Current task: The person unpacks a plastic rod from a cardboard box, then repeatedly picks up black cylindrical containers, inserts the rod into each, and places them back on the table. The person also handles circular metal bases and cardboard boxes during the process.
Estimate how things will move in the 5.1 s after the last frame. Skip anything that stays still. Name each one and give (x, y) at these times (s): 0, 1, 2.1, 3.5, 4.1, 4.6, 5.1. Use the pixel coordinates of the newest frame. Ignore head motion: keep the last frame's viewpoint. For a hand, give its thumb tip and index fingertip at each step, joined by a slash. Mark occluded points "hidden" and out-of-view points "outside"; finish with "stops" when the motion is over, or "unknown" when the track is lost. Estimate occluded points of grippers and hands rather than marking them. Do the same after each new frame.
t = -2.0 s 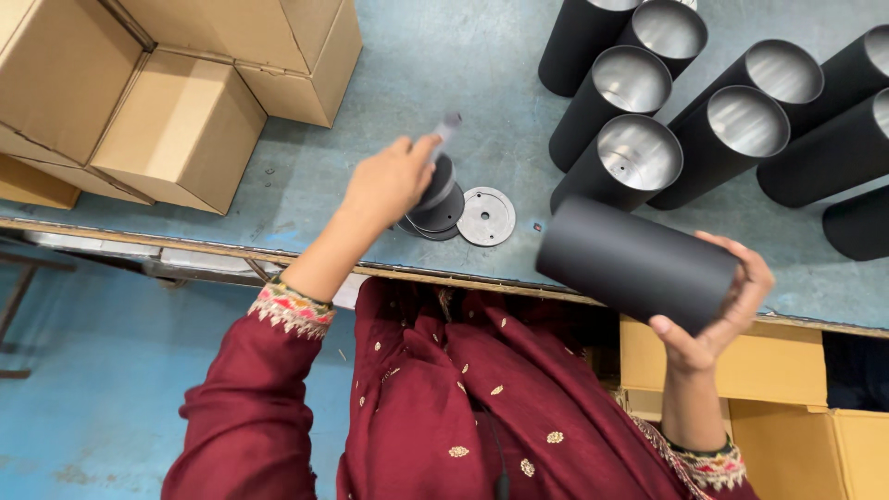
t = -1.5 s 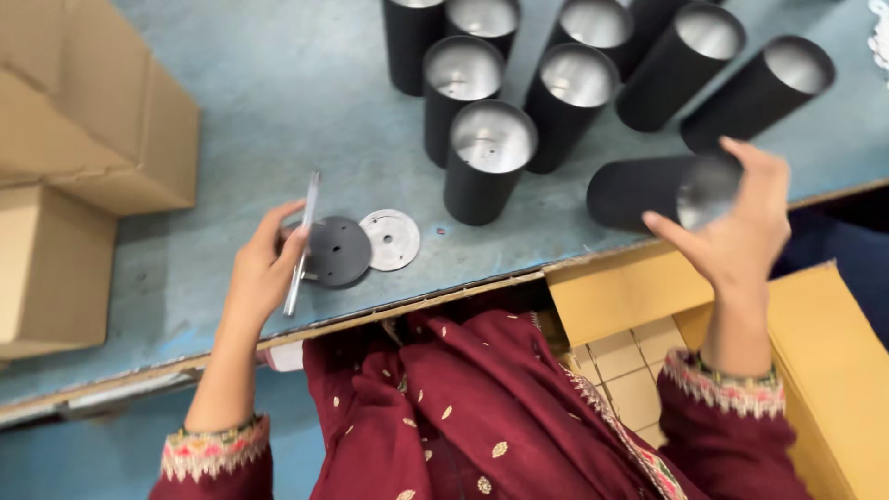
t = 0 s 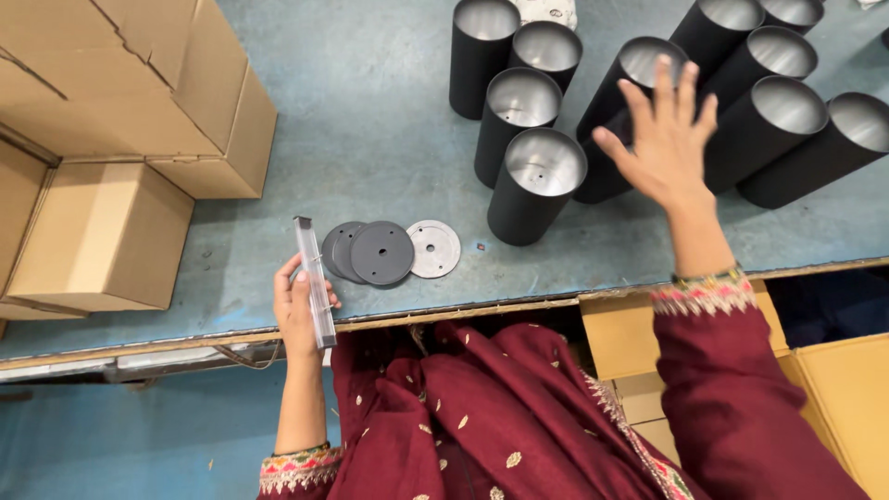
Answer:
clear plastic rod with two pins: (315, 282) (432, 262) (442, 312) (438, 285) (328, 223) (357, 211) (306, 228)
black metal cylinder: (611, 164) (533, 288) (518, 298) (514, 294) (568, 271) (672, 245) (696, 198)
black metal disc with holes: hidden (486, 290) (455, 307) (443, 298) (327, 230) (373, 246) (370, 254)
left hand: (304, 273)/(305, 255) (440, 284)/(428, 253) (426, 287)/(423, 260) (435, 286)/(424, 257) (321, 217)/(330, 199) (356, 221)/(351, 196) (298, 220)/(302, 205)
right hand: (596, 143)/(631, 83) (613, 282)/(566, 245) (588, 297)/(551, 247) (581, 305)/(563, 244) (599, 310)/(650, 236) (672, 267)/(739, 219) (669, 227)/(726, 193)

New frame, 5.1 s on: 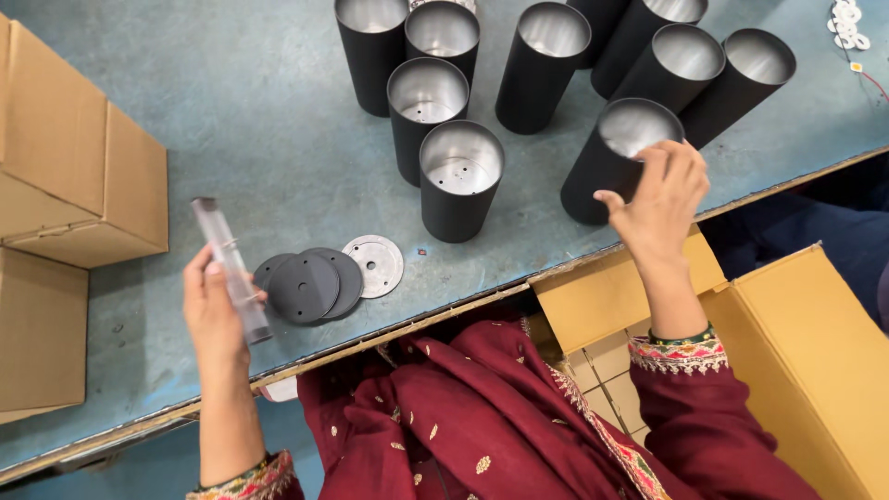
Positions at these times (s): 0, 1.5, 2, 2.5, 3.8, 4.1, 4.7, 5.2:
clear plastic rod with two pins: (231, 271) (293, 299) (419, 266) (443, 349) (412, 344) (423, 353) (397, 296) (356, 296)
black metal cylinder: (620, 161) (648, 83) stops
black metal cylinder: (542, 67) (604, 175) (508, 295) (489, 299) (472, 302) (466, 304) (469, 297) (439, 289)
black metal disc with holes: hidden hidden (474, 305) (450, 319) (424, 324) (416, 325) (413, 320) (372, 303)
left hand: (219, 265)/(221, 246) (289, 301)/(294, 280) (427, 301)/(407, 264) (429, 354)/(443, 339) (409, 356)/(389, 321) (399, 335)/(387, 300) (393, 328)/(386, 305) (348, 309)/(371, 293)
right hand: (602, 191)/(647, 149) (658, 183)/(660, 141) (583, 259)/(535, 219) (554, 263)/(504, 234) (541, 272)/(497, 234) (535, 278)/(495, 237) (544, 276)/(510, 220) (526, 281)/(516, 201)

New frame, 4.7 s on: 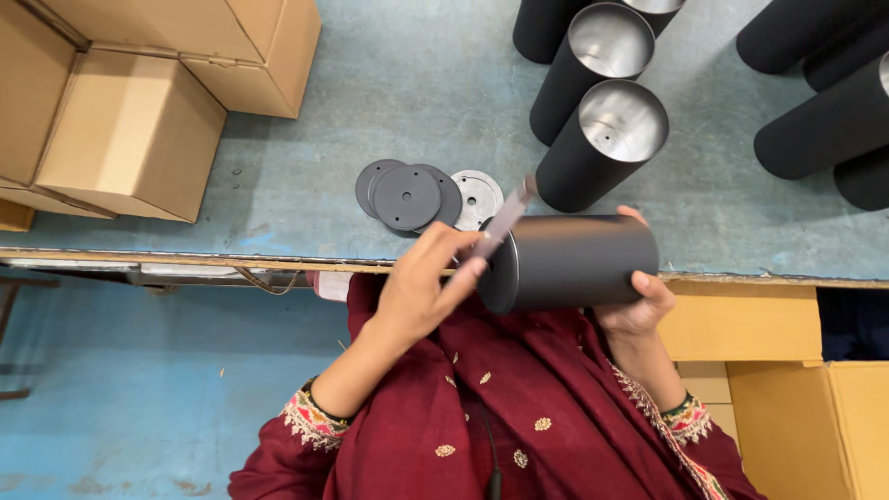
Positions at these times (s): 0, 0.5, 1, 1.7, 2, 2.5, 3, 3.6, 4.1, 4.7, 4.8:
clear plastic rod with two pins: (493, 236) (449, 223) (378, 212) (366, 165) (383, 118) (367, 142) (351, 253) (363, 251) (367, 253) (464, 214) (492, 213)
black metal cylinder: (569, 262) (559, 239) (590, 234) (761, 243) (854, 221) (867, 193) (888, 151) (868, 85) stops
black metal cylinder: (600, 146) (600, 146) (600, 146) (600, 146) (600, 146) (600, 146) (600, 146) (600, 146) (595, 162) (630, 221) (609, 224)
black metal disc with holes: (497, 265) (464, 235) (400, 205) (397, 179) (386, 127) (398, 172) stops
black metal disc with holes: hidden hidden hidden hidden hidden hidden hidden hidden hidden (586, 201) (562, 211)
left hand: (478, 264)/(479, 241) (438, 232)/(461, 226) (360, 192)/(389, 181) (378, 131)/(395, 149) (377, 125)/(375, 125) (361, 150)/(367, 148) (337, 223)/(363, 219) (347, 223)/(371, 218) (350, 224)/(377, 217) (460, 235)/(458, 201) (490, 238)/(488, 203)
right hand: (641, 274)/(623, 208) (630, 270)/(650, 187) (669, 258)/(674, 187) (762, 276)/(851, 224) (813, 236)/outside (792, 217)/(872, 182) (827, 177)/outside (750, 63)/outside (578, 184)/(624, 91) (715, 227)/(673, 197) (693, 228)/(645, 193)

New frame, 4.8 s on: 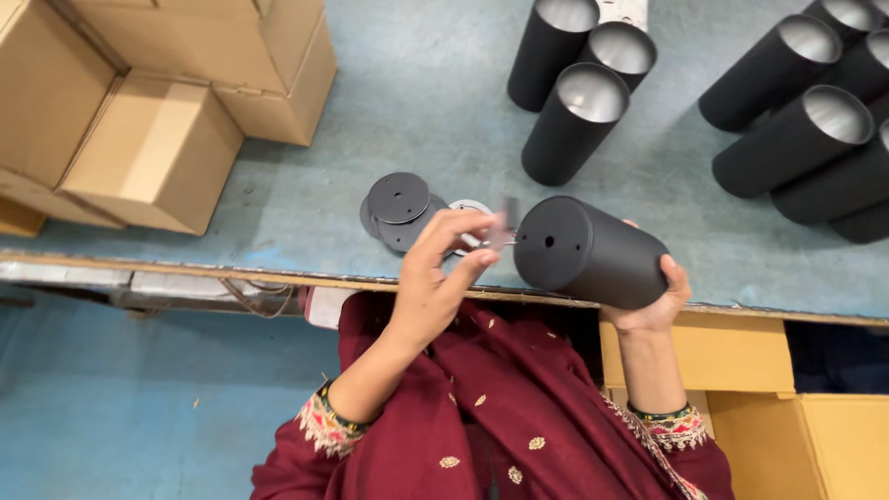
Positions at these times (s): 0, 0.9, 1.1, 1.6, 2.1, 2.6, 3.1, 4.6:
clear plastic rod with two pins: (489, 233) (502, 260) (509, 264) (497, 255) (505, 254) (471, 273) (472, 268) (431, 257)
black metal cylinder: (593, 253) (559, 269) (556, 271) (549, 272) (545, 271) (544, 282) (545, 273) (544, 291)
black metal disc with holes: (550, 242) (514, 263) (510, 263) (497, 264) (496, 263) (483, 283) (487, 268) (425, 260)
left hand: (486, 256)/(486, 223) (504, 278)/(510, 243) (508, 282)/(514, 248) (501, 268)/(488, 235) (487, 263)/(490, 238) (478, 264)/(462, 229) (464, 285)/(478, 249) (414, 261)/(431, 249)
right hand: (669, 260)/(625, 228) (625, 263)/(580, 236) (618, 265)/(576, 238) (609, 266)/(573, 238) (608, 265)/(569, 236) (604, 279)/(576, 238) (606, 269)/(575, 235) (557, 355)/(580, 304)

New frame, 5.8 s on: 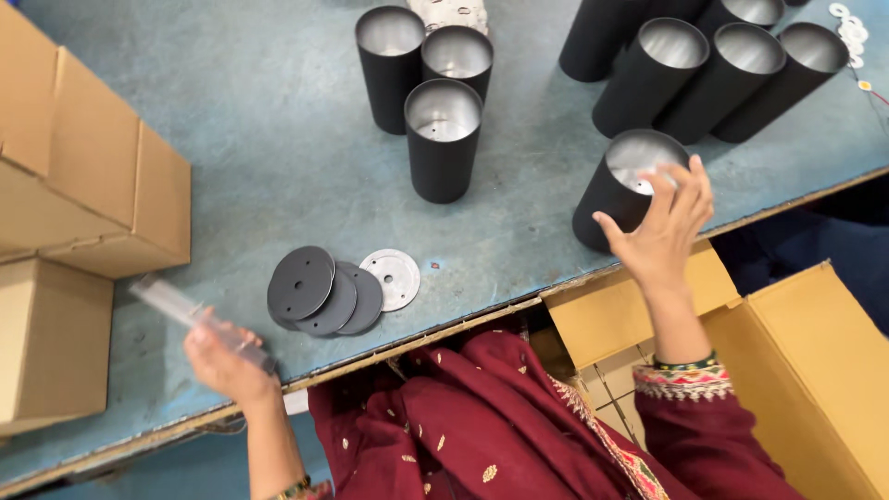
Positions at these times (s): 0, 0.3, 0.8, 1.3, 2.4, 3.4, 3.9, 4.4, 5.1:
clear plastic rod with two pins: (204, 324) (221, 314) (226, 317) (239, 304) (244, 300) (397, 295) (435, 307) (418, 301) (401, 330)
black metal cylinder: (628, 190) (639, 171) (651, 89) (653, 69) stops
black metal cylinder: (442, 140) (442, 140) (442, 140) (442, 140) (513, 203) (485, 276) (481, 283) (479, 294) (482, 292)
black metal disc with holes: hidden hidden hidden hidden hidden (446, 282) (438, 292) (428, 307) (418, 312)
left hand: (200, 325)/(213, 307) (215, 321)/(226, 308) (224, 320)/(231, 308) (237, 308)/(242, 296) (250, 300)/(252, 287) (406, 310)/(398, 277) (420, 323)/(420, 290) (417, 328)/(391, 284) (409, 347)/(396, 312)
right hand: (604, 214)/(650, 180) (603, 187)/(652, 167) (618, 106)/(672, 77) (530, 63)/(580, 2) (548, 203)/(556, 161) (548, 259)/(506, 247) (541, 264)/(498, 247) (537, 275)/(497, 247) (538, 281)/(511, 236)

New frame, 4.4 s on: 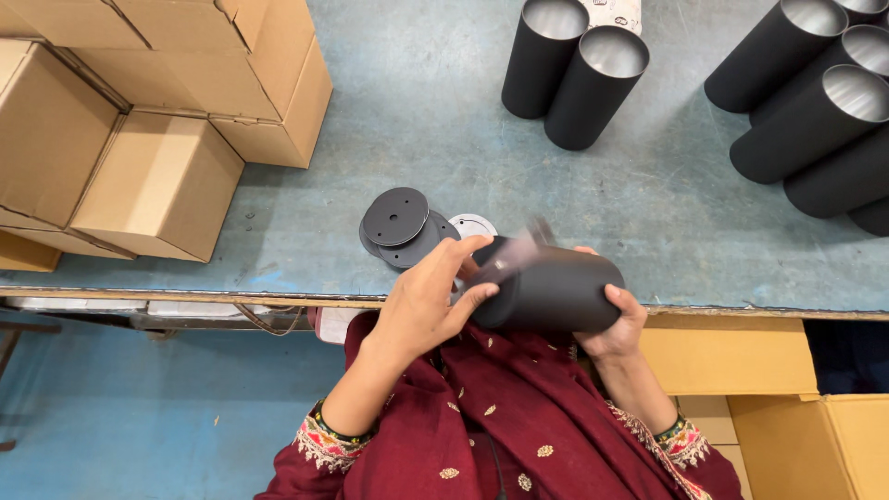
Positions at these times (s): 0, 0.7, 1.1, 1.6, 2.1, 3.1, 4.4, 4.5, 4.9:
clear plastic rod with two pins: (500, 264) (473, 286) (472, 315) (477, 299) (452, 285) (403, 184) (335, 220) stops
black metal cylinder: (547, 286) (550, 285) (546, 294) (550, 287) (528, 315) (614, 235) (622, 230) stops
black metal disc with holes: (495, 281) (483, 282) (475, 293) (480, 284) (450, 288) (408, 216) (401, 217) stops
left hand: (490, 288)/(483, 240) (473, 305)/(474, 268) (459, 272)/(458, 257) (472, 304)/(465, 274) (437, 284)/(458, 273) (403, 194)/(389, 191) (335, 216)/(342, 215) (335, 216)/(342, 215) (326, 216)/(336, 215)
right hand: (611, 288)/(577, 250) (610, 294)/(594, 245) (607, 305)/(593, 245) (610, 298)/(596, 240) (561, 361)/(568, 295) (605, 236)/(619, 177) (615, 230)/(653, 192) (618, 240)/(654, 210) (608, 256)/(636, 235)

